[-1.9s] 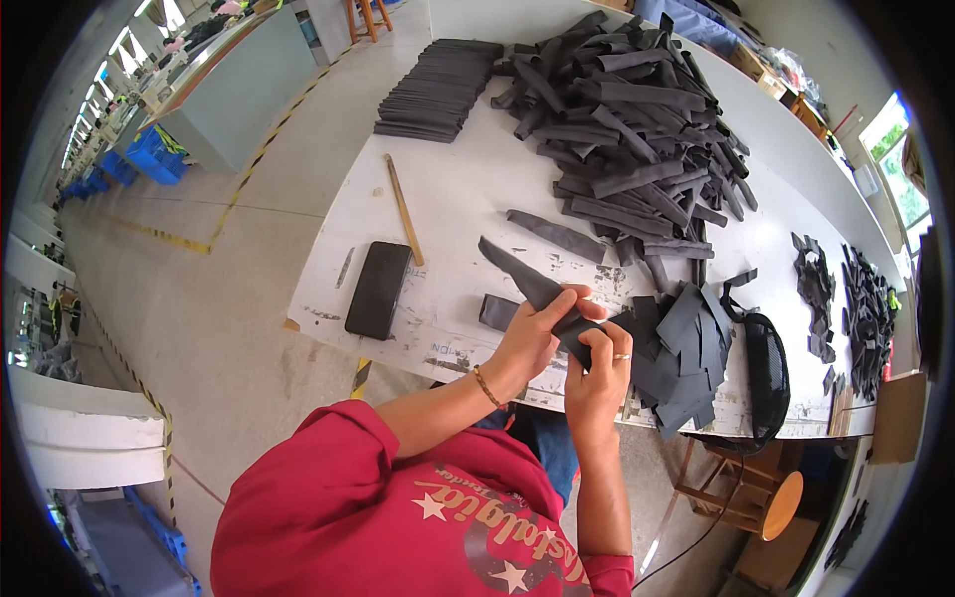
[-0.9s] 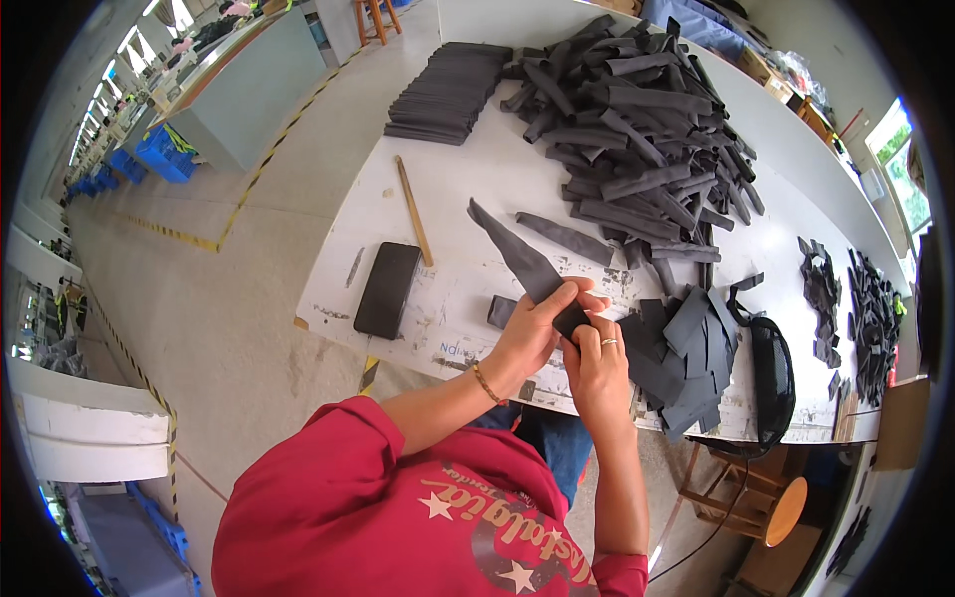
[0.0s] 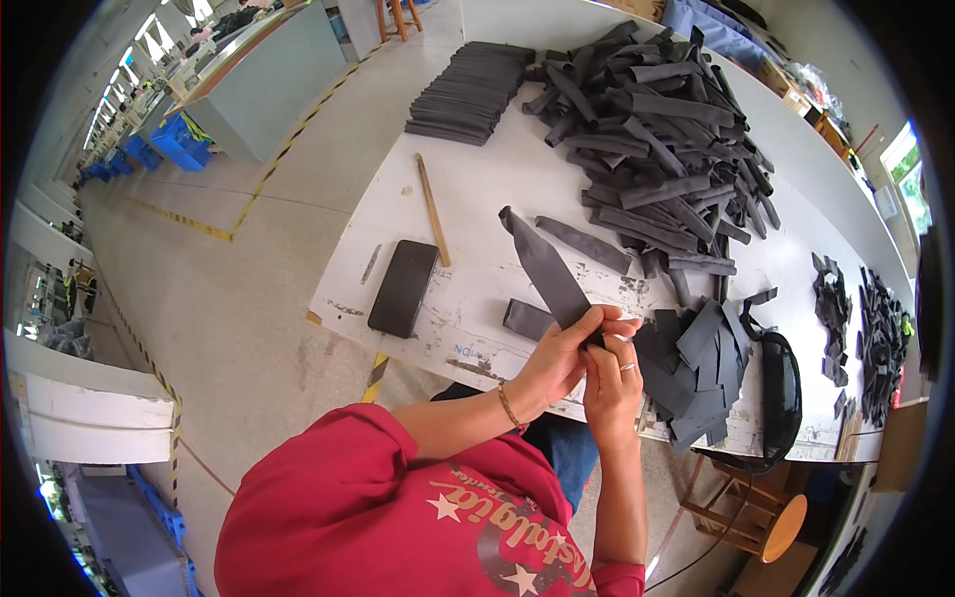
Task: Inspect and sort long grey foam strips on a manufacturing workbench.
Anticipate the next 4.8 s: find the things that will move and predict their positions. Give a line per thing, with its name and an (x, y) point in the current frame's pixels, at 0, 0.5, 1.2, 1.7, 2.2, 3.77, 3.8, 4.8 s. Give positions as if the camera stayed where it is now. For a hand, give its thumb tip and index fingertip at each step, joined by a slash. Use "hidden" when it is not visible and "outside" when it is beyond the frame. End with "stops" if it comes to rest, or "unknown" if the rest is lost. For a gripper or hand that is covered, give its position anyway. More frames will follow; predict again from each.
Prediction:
grey fabric sleeve strip: (551, 278) (562, 306) (556, 300) (556, 304) (546, 289) (576, 316) stops
left hand: (592, 306)/(615, 310) (573, 275)/(594, 276) (579, 294)/(602, 300) (581, 301)/(602, 301) (564, 278)/(589, 276) (560, 250)/(560, 239) (568, 246)/(567, 235) (564, 242)/(566, 247)
right hand: (589, 356)/(593, 348) (591, 379)/(602, 371) (593, 376)/(603, 377) (590, 372)/(600, 372) (591, 350)/(601, 357) (622, 322)/(634, 319) (625, 331)/(637, 327) (623, 353)/(641, 353)

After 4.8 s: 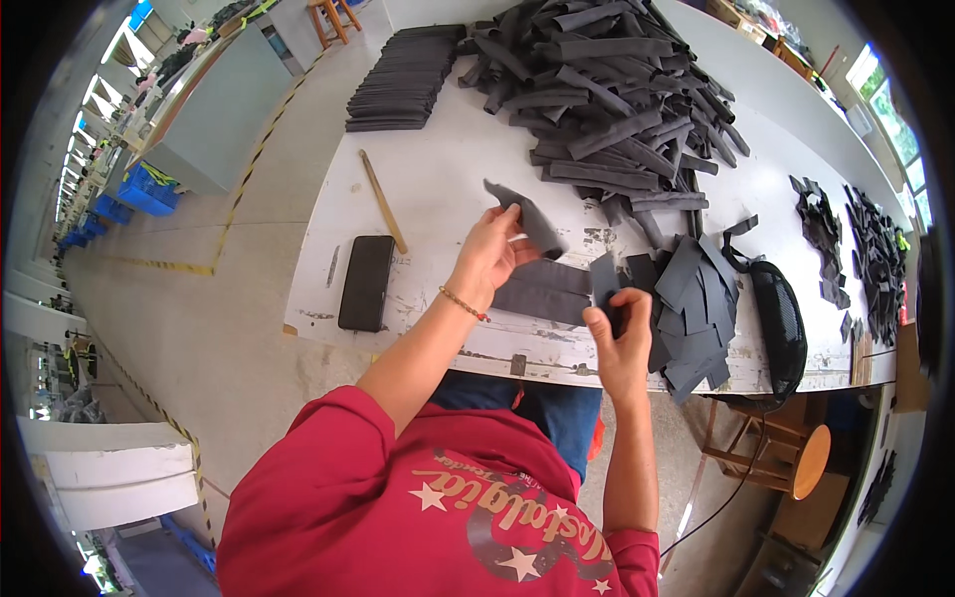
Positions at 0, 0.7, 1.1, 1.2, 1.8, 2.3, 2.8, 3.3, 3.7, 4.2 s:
grey fabric sleeve strip: (528, 218) (573, 226) (569, 214) (563, 225) (562, 242) (522, 227) (493, 222) (500, 238) (502, 248) (500, 252)
flat black insert strip: (606, 288) (645, 297) (620, 312) (608, 303) (611, 293) (584, 300) (562, 299) hidden hidden hidden
left hand: (518, 205)/(522, 210) (597, 230)/(562, 235) (572, 219)/(577, 228) (563, 223)/(573, 229) (566, 251)/(580, 254) (582, 246)/(597, 250) (559, 242)/(575, 260) (546, 242)/(575, 239) (538, 248)/(574, 244) (541, 259)/(577, 254)
right hand: (596, 308)/(617, 304) (635, 325)/(657, 305) (620, 331)/(636, 303) (612, 325)/(625, 297) (612, 309)/(620, 285) (571, 301)/(594, 275) (562, 315)/(575, 296) (575, 314)/(579, 310) (584, 328)/(591, 325) (572, 323)/(578, 320)

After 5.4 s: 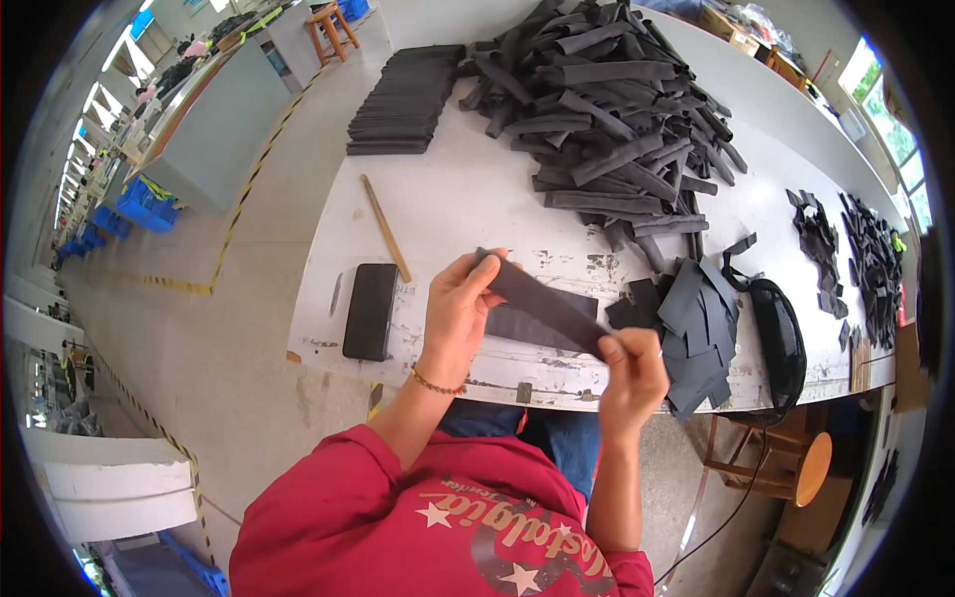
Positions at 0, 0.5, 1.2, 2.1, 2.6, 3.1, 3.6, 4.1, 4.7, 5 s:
grey fabric sleeve strip: (546, 304) (534, 293) (531, 295) (495, 295) stops
grey fabric sleeve strip: (604, 203) (604, 203) (604, 203) (585, 224) (541, 212) (544, 253) (547, 260) (549, 268) (524, 270) (526, 268)
grey fabric sleeve strip: hidden hidden hidden (612, 215) (526, 192) (530, 228) stops
flat black insert strip: hidden hidden hidden (649, 332) (662, 324) (602, 334) (591, 337) (614, 338) (586, 355) (585, 344)
left hand: (485, 252)/(501, 248) (507, 271)/(506, 259) (519, 236)/(518, 228) (574, 225)/(571, 219) (532, 212)/(523, 209) (550, 250)/(549, 250) (558, 253)/(560, 259) (561, 265)/(568, 258) (588, 303)/(609, 312) (581, 301)/(606, 311)
right hand: (608, 334)/(615, 338) (597, 296)/(610, 291) (587, 298)/(601, 290) (631, 372)/(633, 364) (665, 349)/(679, 327) (594, 358)/(610, 327) (599, 366)/(603, 338) (615, 351)/(614, 325) (575, 354)/(591, 338) (574, 358)/(585, 350)

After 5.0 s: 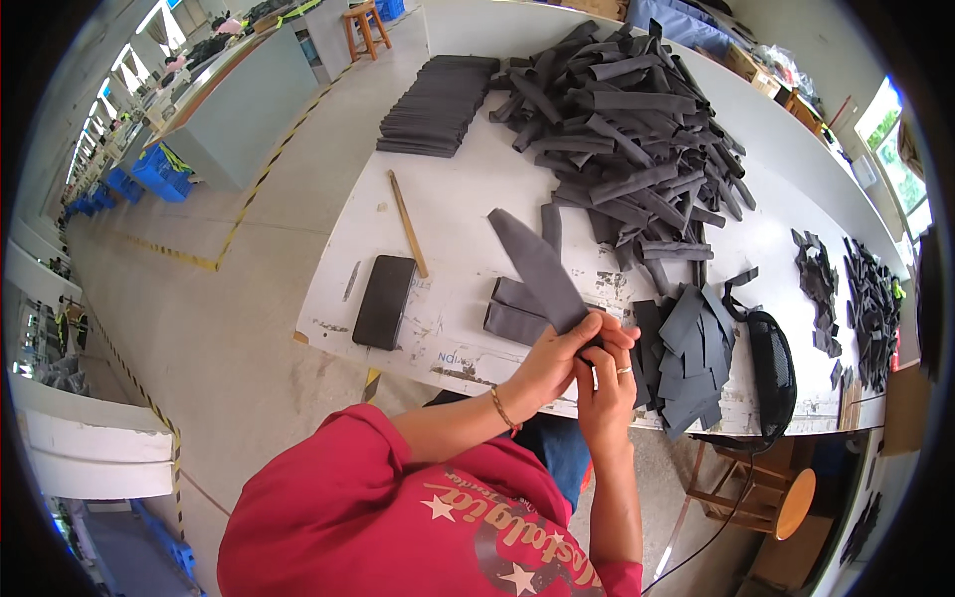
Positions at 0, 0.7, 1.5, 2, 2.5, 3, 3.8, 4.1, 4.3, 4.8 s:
grey fabric sleeve strip: (542, 273) (537, 285) (530, 286) (533, 282) (565, 289) (550, 307) (566, 313) stops
grey fabric sleeve strip: (551, 233) (551, 233) (551, 233) (551, 233) (551, 233) (551, 233) (561, 217) (563, 228) (556, 241) (556, 259)
flat black insert strip: hidden hidden hidden hidden hidden hidden (681, 305) (676, 310) (677, 319) (612, 342)
left hand: (591, 309)/(613, 320) (568, 289)/(596, 296) (564, 297)/(589, 302) (541, 270)/(576, 270) (536, 248)/(540, 251) (528, 277)/(522, 275) (551, 216)/(554, 224) (543, 225)/(554, 250) (551, 241)/(562, 257) (568, 268)/(567, 262)
right hand: (578, 363)/(589, 356) (585, 367)/(596, 365) (578, 356)/(586, 355) (596, 347)/(602, 353) (618, 306)/(616, 313) (598, 310)/(604, 315) (675, 326)/(679, 326) (678, 337)/(680, 337) (691, 341)/(696, 334) (601, 366)/(625, 359)

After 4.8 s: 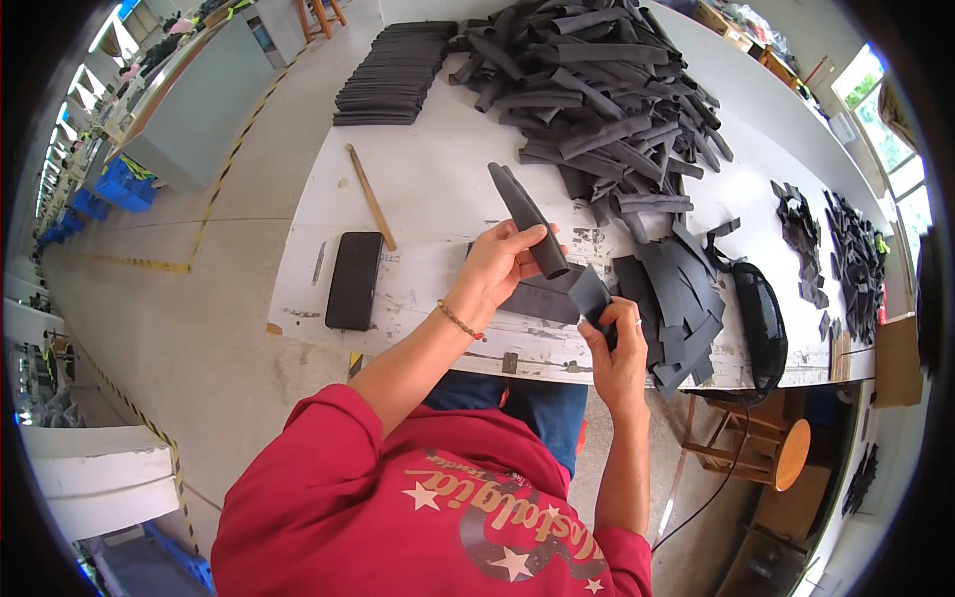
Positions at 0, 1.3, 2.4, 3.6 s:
grey fabric sleeve strip: (527, 218) (509, 219) (486, 236) (492, 251)
flat black insert strip: (594, 301) (563, 309) (548, 300) hidden
left hand: (540, 227)/(539, 221) (565, 251)/(581, 265) (537, 262)/(561, 276) (527, 264)/(551, 265)
right hand: (584, 327)/(609, 317) (546, 313)/(568, 296) (551, 315)/(553, 310) (543, 325)/(553, 324)

